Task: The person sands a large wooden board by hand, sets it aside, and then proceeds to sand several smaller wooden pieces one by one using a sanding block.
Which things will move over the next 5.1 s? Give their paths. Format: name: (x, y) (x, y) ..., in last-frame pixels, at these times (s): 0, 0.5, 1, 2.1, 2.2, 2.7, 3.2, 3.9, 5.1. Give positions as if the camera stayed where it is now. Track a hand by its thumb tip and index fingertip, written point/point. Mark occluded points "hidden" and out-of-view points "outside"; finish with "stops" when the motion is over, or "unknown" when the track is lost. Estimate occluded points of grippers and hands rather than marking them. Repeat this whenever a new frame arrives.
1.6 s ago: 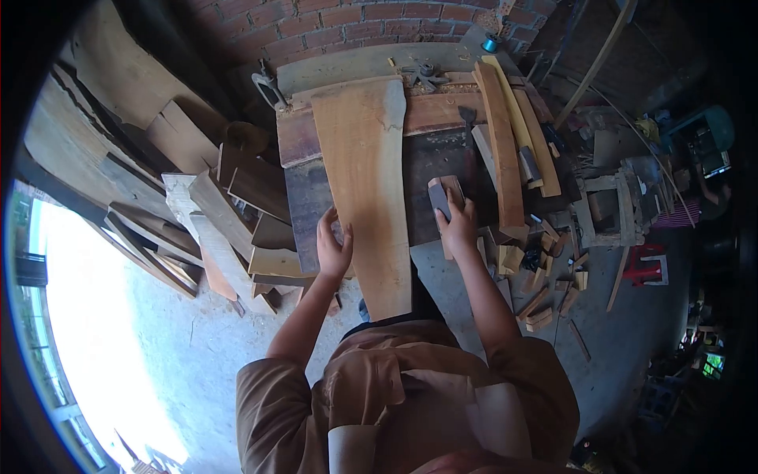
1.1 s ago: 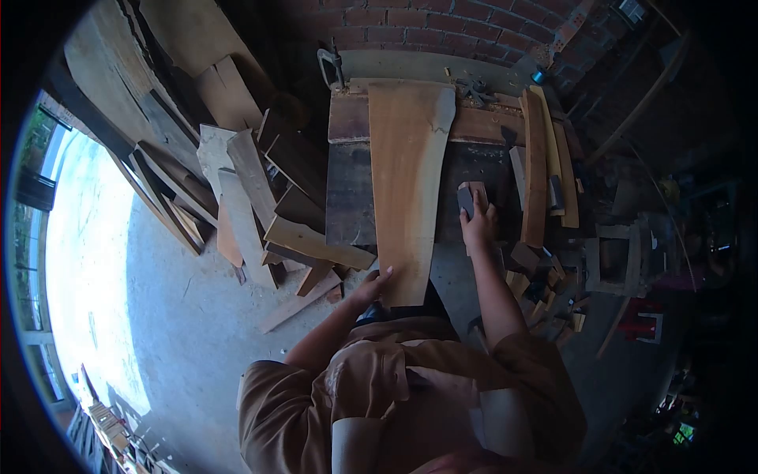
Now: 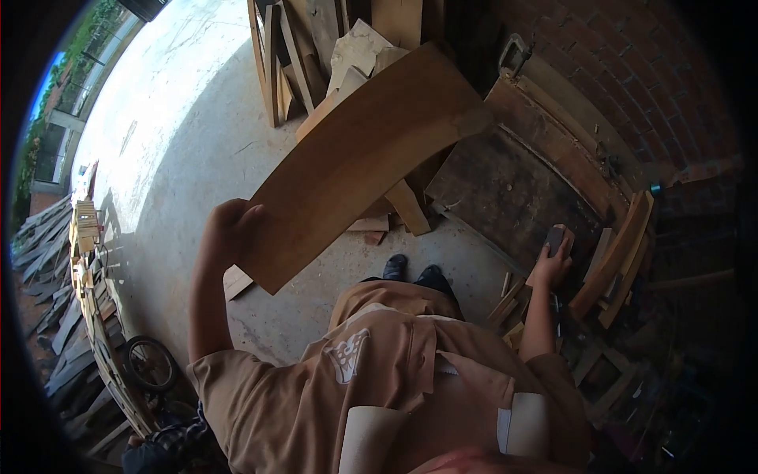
wide tapered wooden board: (355, 160) (342, 175) (397, 179) (419, 155) (417, 157) (448, 144) (440, 135) (425, 133) (425, 133)
long narrow wooden plank: (401, 145) (401, 145) (401, 145) (401, 145) (401, 145) (401, 145) (401, 145) (401, 145) (393, 160)
left hand: (262, 206)/(257, 215) (284, 191)/(269, 200) (389, 157)/(386, 158) (421, 122)/(412, 119) (416, 125)/(407, 123) (455, 113)/(444, 108) (439, 110)/(431, 108) (366, 182)/(360, 180) (377, 152)/(372, 148)

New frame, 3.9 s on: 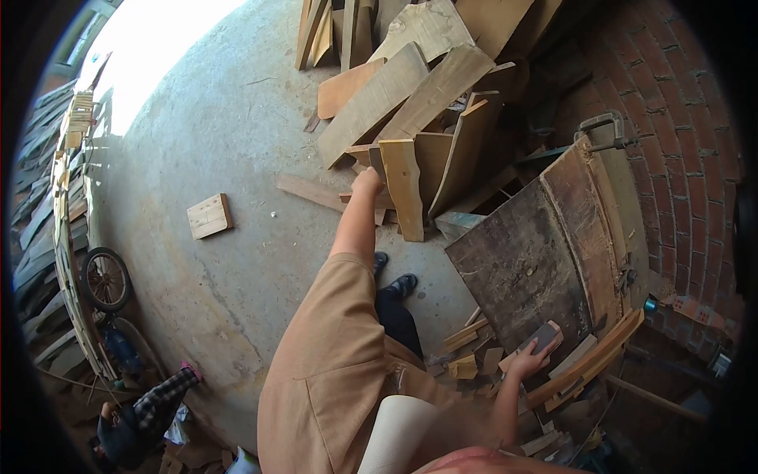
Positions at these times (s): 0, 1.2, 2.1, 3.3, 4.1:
long narrow wooden plank: (430, 159) (419, 168) (494, 165) (559, 278) (559, 287)
left hand: (380, 183)/(373, 176) (404, 153)/(400, 145) (490, 112)/(468, 101) (675, 165)/(662, 153) (638, 193)/(621, 166)
right hand: (537, 340)/(556, 340) (537, 343)/(557, 342) (537, 340)/(557, 341) (534, 339)/(555, 342) (547, 312)/(539, 306)

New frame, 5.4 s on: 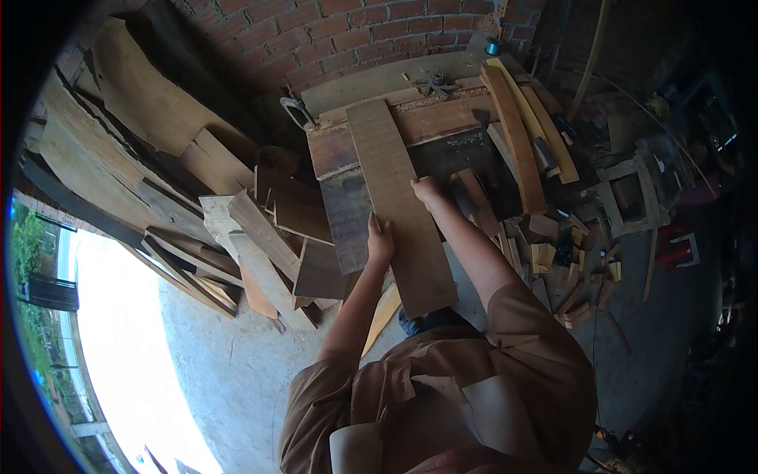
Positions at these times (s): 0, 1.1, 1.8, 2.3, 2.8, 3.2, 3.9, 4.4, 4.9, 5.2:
sanding block: (473, 198) (466, 195) (422, 234) (393, 156) (376, 111) (410, 225) (368, 131) (379, 193) (362, 138) (403, 237)
long narrow wooden plank: (397, 201) (394, 203) (393, 202) (388, 178) stops
left hand: (386, 221)/(370, 212) (412, 245)/(392, 218) (417, 279)/(397, 238) (425, 197)/(380, 174) (407, 137)/(366, 125) (444, 273)/(397, 249) (401, 163)/(359, 149) (420, 236)/(369, 216) (395, 173)/(353, 158) (437, 282)/(388, 257)
right hand: (408, 178)/(413, 184) (456, 206)/(470, 175) (417, 247)/(425, 208) (383, 166)/(392, 136) (369, 121)/(375, 94) (400, 235)/(405, 199) (360, 142)/(365, 115) (370, 204)/(370, 171) (354, 150)/(358, 123) (392, 248)/(393, 212)

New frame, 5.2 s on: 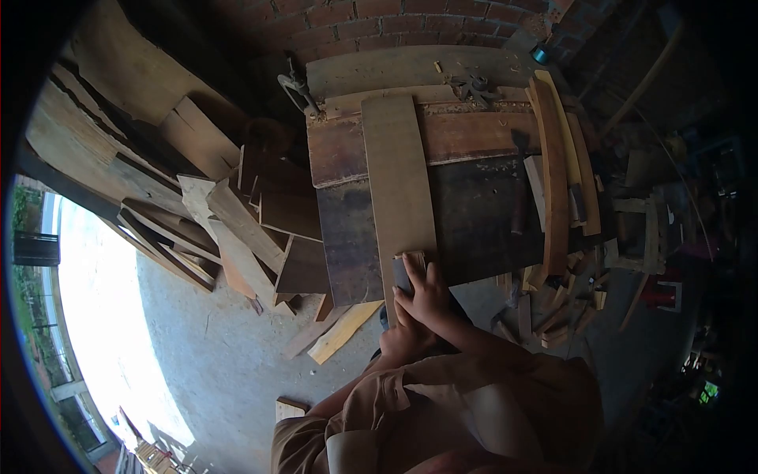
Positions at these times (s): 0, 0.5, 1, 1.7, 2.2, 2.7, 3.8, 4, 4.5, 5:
sanding block: (409, 275) (387, 100) (426, 282) (408, 91) (422, 260) (395, 114) (390, 203) (404, 279) (367, 89) (400, 284)
left hand: (438, 333)/(390, 297) (414, 159)/(369, 123) (446, 345)/(404, 304) (432, 142)/(389, 112) (446, 323)/(400, 283) (422, 172)/(375, 137) (421, 269)/(372, 228) (428, 333)/(383, 292) (385, 140)/(346, 105) (429, 339)/(379, 304)
right hand: (396, 291)/(405, 254) (373, 113)/(388, 85) (414, 293)/(427, 261) (392, 101)/(405, 76) (411, 276)/(422, 239) (379, 126)/(390, 97) (378, 215)/(392, 185) (395, 293)/(406, 260) (351, 96)/(365, 76) (391, 298)/(399, 268)

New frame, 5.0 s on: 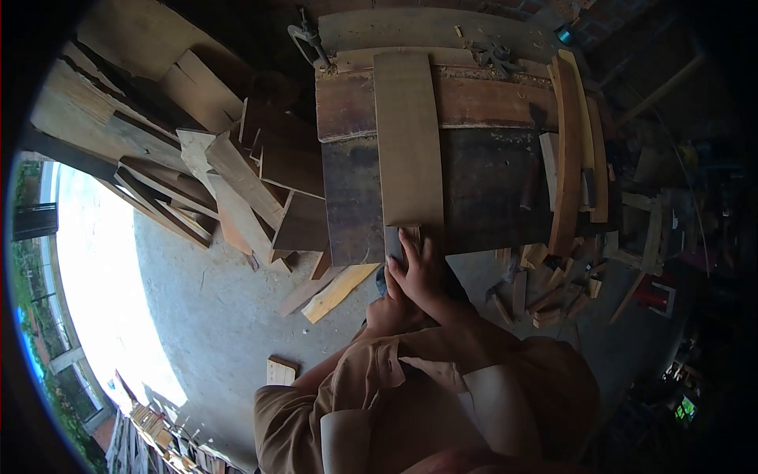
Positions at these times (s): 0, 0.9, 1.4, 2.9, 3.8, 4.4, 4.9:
sanding block: (403, 248) (414, 235) (397, 58) (432, 214) (417, 229) (391, 76) (397, 197)
left hand: (428, 307)/(380, 267) (430, 295)/(391, 253) (421, 118)/(379, 76) (445, 280)/(413, 237) (438, 298)/(394, 251) (417, 144)/(374, 92) (431, 263)/(382, 220)
right hand: (392, 262)/(403, 231) (401, 248)/(415, 217) (384, 65)/(397, 46) (424, 227)/(435, 200) (409, 241)/(418, 211) (384, 86)/(393, 63) (389, 209)/(395, 180)

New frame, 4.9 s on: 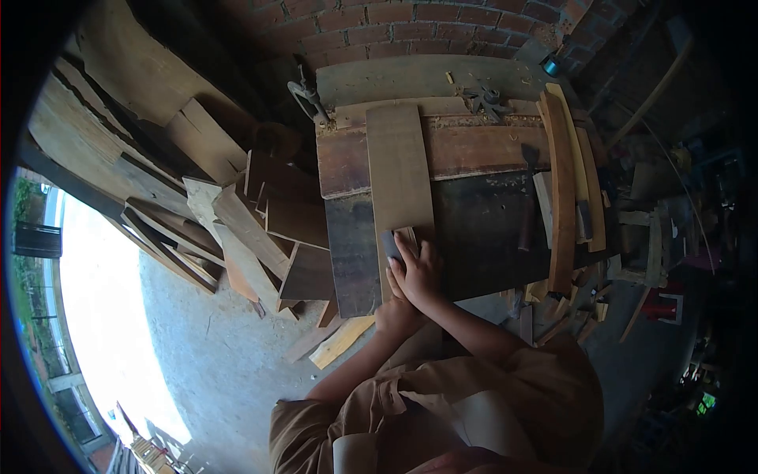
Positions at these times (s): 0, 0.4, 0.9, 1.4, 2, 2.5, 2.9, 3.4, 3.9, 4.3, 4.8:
sanding block: (399, 250) (375, 118) (395, 252) (373, 138) (384, 177) (414, 271) (394, 131) (424, 273) (401, 111) (431, 248) (419, 142)
left hand: (435, 311)/(386, 273) (399, 175)/(354, 139) (427, 313)/(383, 271) (400, 200)/(354, 160) (412, 243)/(365, 197) (433, 327)/(391, 283) (421, 188)/(375, 149) (445, 336)/(401, 292) (436, 153)/(391, 120) (448, 313)/(407, 270) (443, 201)/(397, 160)
right hand: (392, 263)/(397, 235) (364, 126)/(374, 107) (387, 264)/(394, 236) (361, 148)/(370, 125) (375, 188)/(380, 160) (404, 278)/(412, 249) (384, 142)/(392, 117) (415, 288)/(427, 257) (400, 110)/(407, 87) (421, 265)/(430, 236) (406, 153)/(415, 124)

